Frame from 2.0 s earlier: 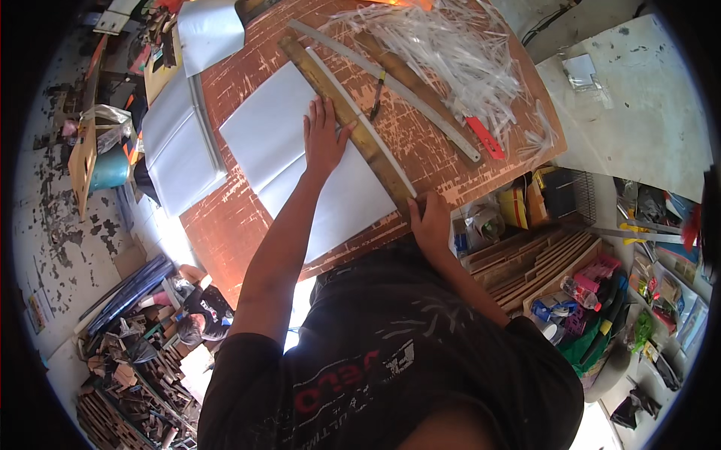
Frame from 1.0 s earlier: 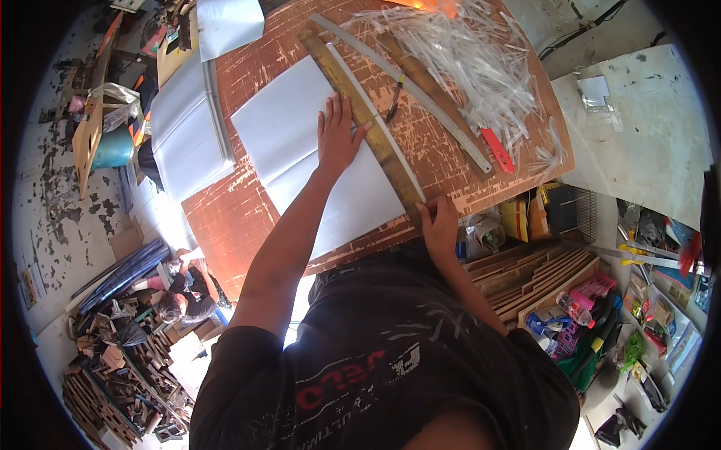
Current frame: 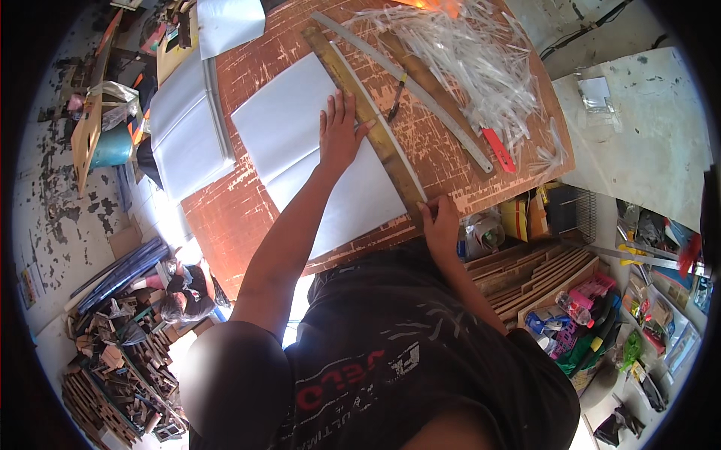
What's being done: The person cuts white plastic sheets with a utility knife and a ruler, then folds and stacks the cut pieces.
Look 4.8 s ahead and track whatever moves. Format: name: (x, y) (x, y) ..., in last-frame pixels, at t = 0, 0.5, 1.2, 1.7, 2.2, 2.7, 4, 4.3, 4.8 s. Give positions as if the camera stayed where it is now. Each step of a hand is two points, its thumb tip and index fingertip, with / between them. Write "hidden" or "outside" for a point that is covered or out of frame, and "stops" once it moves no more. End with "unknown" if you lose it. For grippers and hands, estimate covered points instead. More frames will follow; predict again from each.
red utility knife: (497, 147) (497, 147) (492, 141) (505, 140) (457, 158) (396, 136) (444, 233) (434, 196) (396, 135)
left hand: (372, 119)/(351, 91) (389, 148)/(354, 95) (391, 168)/(359, 107) unknown
right hand: (422, 202)/(433, 206) (423, 202)/(433, 206) (489, 149)/(497, 139) (504, 143)/(511, 132) (453, 155)/(453, 159) (391, 141)/(399, 140) (440, 231)/(447, 230) (430, 192)/(438, 193) (392, 146)/(401, 137)

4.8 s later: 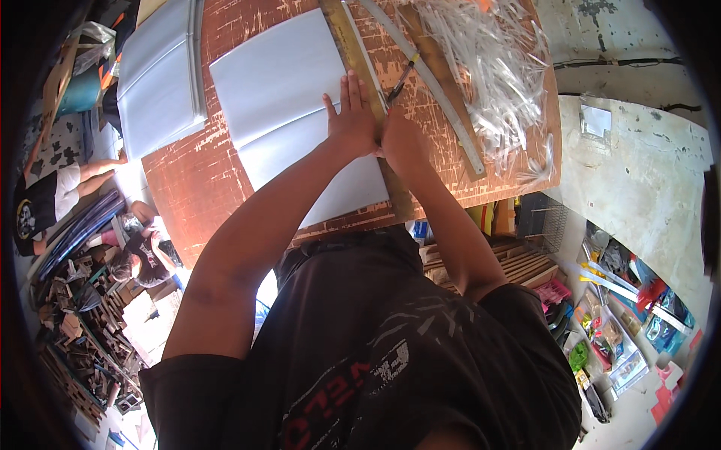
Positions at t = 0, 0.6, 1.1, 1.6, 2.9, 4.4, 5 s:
red utility knife: (390, 115) (397, 150) (421, 216) (389, 111) (420, 224) (453, 158) (360, 27)
right hand: (385, 126)/(396, 118) (394, 153)/(402, 152) (424, 220)/(430, 221) (385, 118)/(398, 111) (424, 224)/(429, 226) (445, 153)/(445, 161) (357, 25)/(366, 27)

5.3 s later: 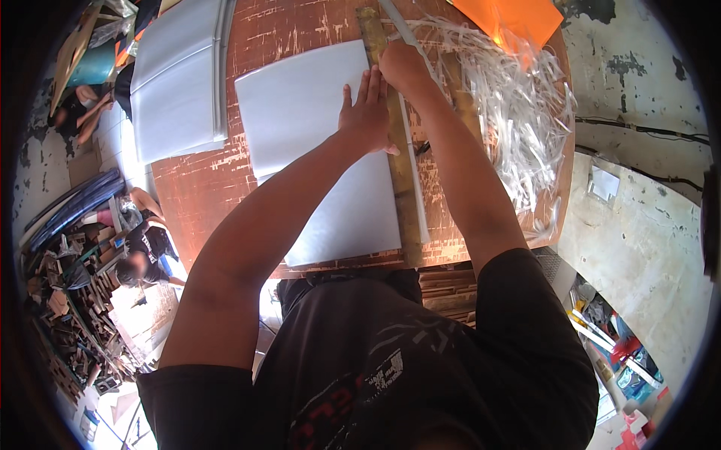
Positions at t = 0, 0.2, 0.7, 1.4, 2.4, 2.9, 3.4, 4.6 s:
red utility knife: (389, 61) (393, 62) (415, 151) (406, 61) (418, 189) (407, 60) hidden (404, 80)
right hand: (382, 56)/(393, 56) (383, 56)/(395, 58) (408, 158)/(418, 155) (406, 62)/(413, 63) (414, 187)/(424, 184) (404, 64)/(412, 65) (382, 61)/(390, 69) (388, 53)/(395, 61)

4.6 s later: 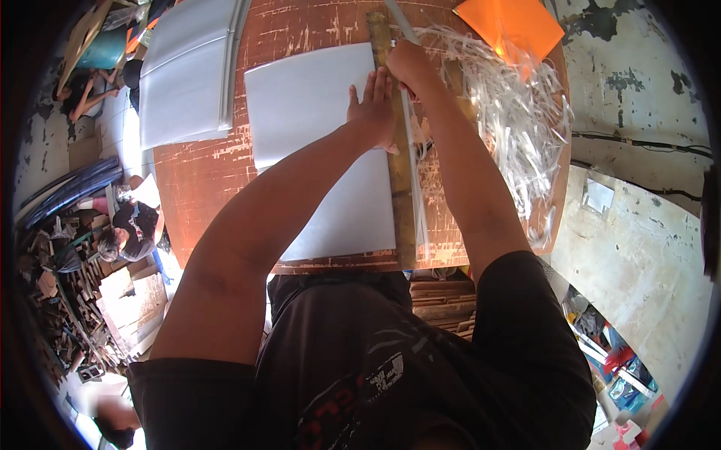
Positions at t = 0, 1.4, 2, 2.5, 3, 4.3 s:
long brownish-yellow ruler: (400, 133) (400, 133) (400, 133) (400, 133) (400, 133) (389, 113)
red utility knife: (407, 85) (419, 192) (424, 198) (458, 170) (448, 158) (408, 208)
bunch of thin plastic offcut strips: (416, 157) (416, 157) (419, 177) (452, 151) (438, 136) hidden
right hand: (393, 58)/(399, 67) (415, 191)/(423, 193) (425, 197)/(430, 198) (445, 166)/(458, 167) (441, 159)/(451, 156) (389, 215)/(420, 203)

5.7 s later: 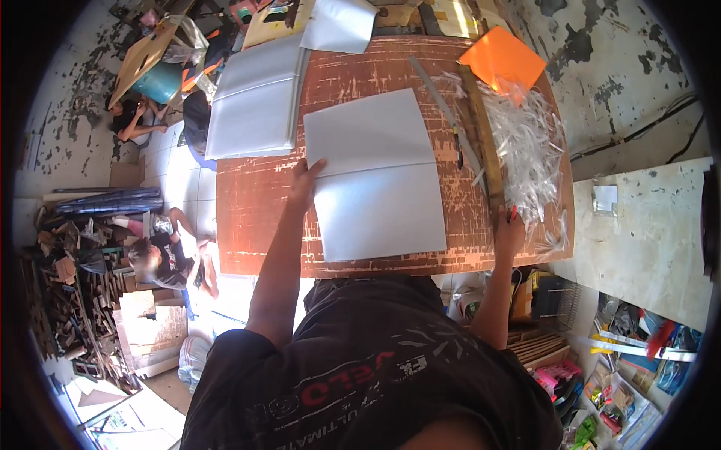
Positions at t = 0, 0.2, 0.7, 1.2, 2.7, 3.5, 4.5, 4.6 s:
red utility knife: (513, 213) (508, 210) (509, 208) (502, 198) hidden hidden (431, 207) (431, 207)
white plastic sheet set with center seam: (376, 170) (370, 171) (374, 173) (353, 184) (199, 277) (173, 273) hidden hidden
left hand: (317, 162)/(315, 160) (323, 165)/(324, 160) (326, 167)/(324, 155) (308, 176)/(310, 163) (184, 276)/(180, 279) (172, 259)/(178, 263) (290, 107)/(271, 98) (289, 108)/(270, 99)
right hand: (497, 200)/(505, 213) (498, 201)/(505, 211) (498, 201)/(507, 205) (492, 192)/(504, 194) (452, 193)/(464, 187) (445, 201)/(473, 201) (330, 197)/(344, 177) (329, 198)/(343, 177)

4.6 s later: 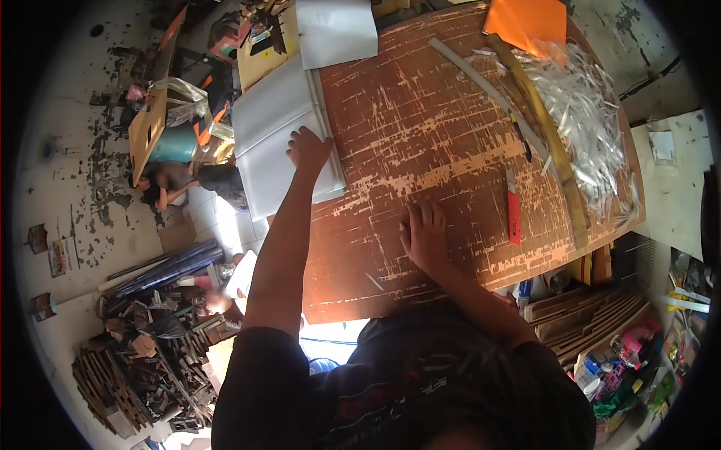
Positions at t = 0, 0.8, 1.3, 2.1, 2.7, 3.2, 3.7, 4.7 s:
white plastic sheet set with center seam: (279, 130) (277, 129) (282, 135) (365, 196) (398, 206) (436, 231) stops
left hand: (329, 135)/(304, 131) (299, 137)/(293, 134) (297, 160)/(290, 157) (428, 190)/(416, 183) (398, 156)/(401, 154) (367, 189)/(344, 171) (374, 187)/(352, 173) (375, 188)/(345, 171)
right hand: (405, 224)/(414, 200) (403, 231)/(407, 202) (404, 229)/(407, 202) (422, 292)/(429, 239) (445, 257)/(454, 238) (503, 258)/(505, 243) (479, 259)/(493, 244) (481, 257)/(504, 231)

